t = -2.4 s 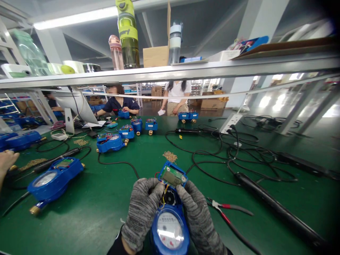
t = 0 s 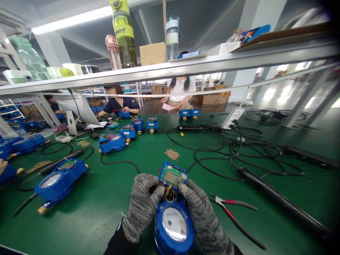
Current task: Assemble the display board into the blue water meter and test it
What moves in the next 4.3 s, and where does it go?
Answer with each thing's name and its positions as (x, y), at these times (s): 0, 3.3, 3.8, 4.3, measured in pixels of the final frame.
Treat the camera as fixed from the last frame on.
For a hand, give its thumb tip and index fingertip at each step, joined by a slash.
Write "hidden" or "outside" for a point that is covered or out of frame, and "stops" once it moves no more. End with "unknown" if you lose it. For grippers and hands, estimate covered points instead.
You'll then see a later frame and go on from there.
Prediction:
green LCD display board in blue frame: (173, 176) (164, 180) (162, 178) (179, 180)
blue water meter with round dial: (174, 222) hidden hidden (156, 209)
left hand: (159, 185)/(161, 185) (168, 196)/(157, 166) (160, 185)/(160, 166) (160, 199)/(153, 165)

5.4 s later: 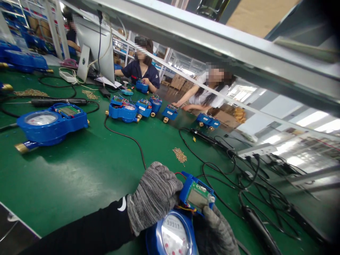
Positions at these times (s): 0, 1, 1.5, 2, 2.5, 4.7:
left hand: (181, 194)/(181, 191) (177, 179)/(171, 185) (168, 190)/(162, 190) (170, 207)/(167, 196) (177, 193)/(174, 189) (174, 208)/(166, 192)
right hand: (206, 215)/(204, 198) (206, 211)/(199, 193) (206, 203)/(197, 187) (211, 205)/(204, 200) (208, 202)/(199, 189) unknown

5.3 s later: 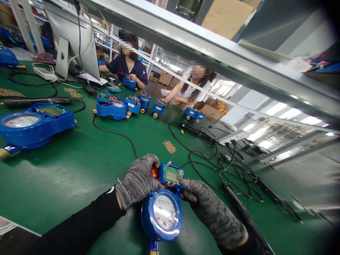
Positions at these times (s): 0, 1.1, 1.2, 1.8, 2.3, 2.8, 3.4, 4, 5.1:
blue water meter with round dial: (163, 209) (170, 215) (171, 214) (168, 211) (168, 210) (169, 211) (170, 211) (173, 214) (168, 213)
left hand: (164, 187)/(159, 169) (167, 181)/(175, 160) (166, 180)/(175, 160) (168, 186)/(171, 160) (165, 183)/(170, 162) (162, 179)/(170, 163) (162, 180)/(172, 164) (165, 180)/(174, 164) (175, 184)/(170, 160)
right hand: (188, 187)/(180, 188) (191, 191)/(180, 184) (192, 189)/(182, 187) (188, 193)/(179, 183) (192, 190)/(180, 186) (194, 191)/(181, 185) (195, 189)/(183, 191) (195, 191)/(182, 187) (190, 192)/(180, 186)

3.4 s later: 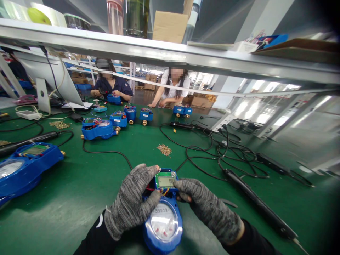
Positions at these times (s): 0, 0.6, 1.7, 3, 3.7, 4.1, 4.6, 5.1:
blue water meter with round dial: (163, 219) (165, 221) (164, 222) (166, 222) (164, 220) (164, 218) (164, 216) (161, 211)
left hand: (153, 189)/(157, 170) (154, 188)/(158, 169) (166, 188)/(158, 165) (166, 185)/(161, 167) (164, 192)/(161, 169) (164, 192)/(160, 170) (167, 198)/(160, 168) (162, 196)/(159, 167)
right hand: (184, 189)/(177, 193) (184, 190)/(175, 190) (181, 193)/(172, 189) (183, 184)/(177, 199) (177, 180)/(177, 198) (191, 194)/(188, 182) (166, 193)/(164, 168) (161, 190)/(162, 166)

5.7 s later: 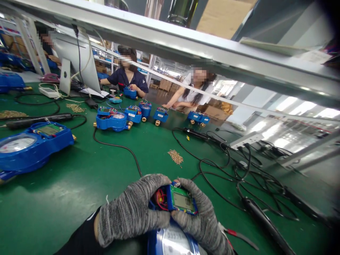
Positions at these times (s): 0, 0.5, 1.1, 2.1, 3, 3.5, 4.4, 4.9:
blue water meter with round dial: (172, 239) (172, 238) (174, 243) (175, 243) (171, 241) (172, 243) (174, 246) (180, 249)
left hand: (169, 220)/(171, 180) (157, 202)/(161, 186) (163, 202)/(170, 198) (170, 208)/(175, 196) (159, 193)/(160, 189) (160, 182)/(161, 178) (177, 211)/(174, 184) (182, 215)/(175, 189)
right hand: (172, 212)/(180, 183) (174, 211)/(179, 183) (176, 210)/(181, 183) (177, 210)/(182, 182) (172, 214)/(179, 186) (171, 214)/(177, 186) (167, 210)/(170, 186) (211, 214)/(197, 193)

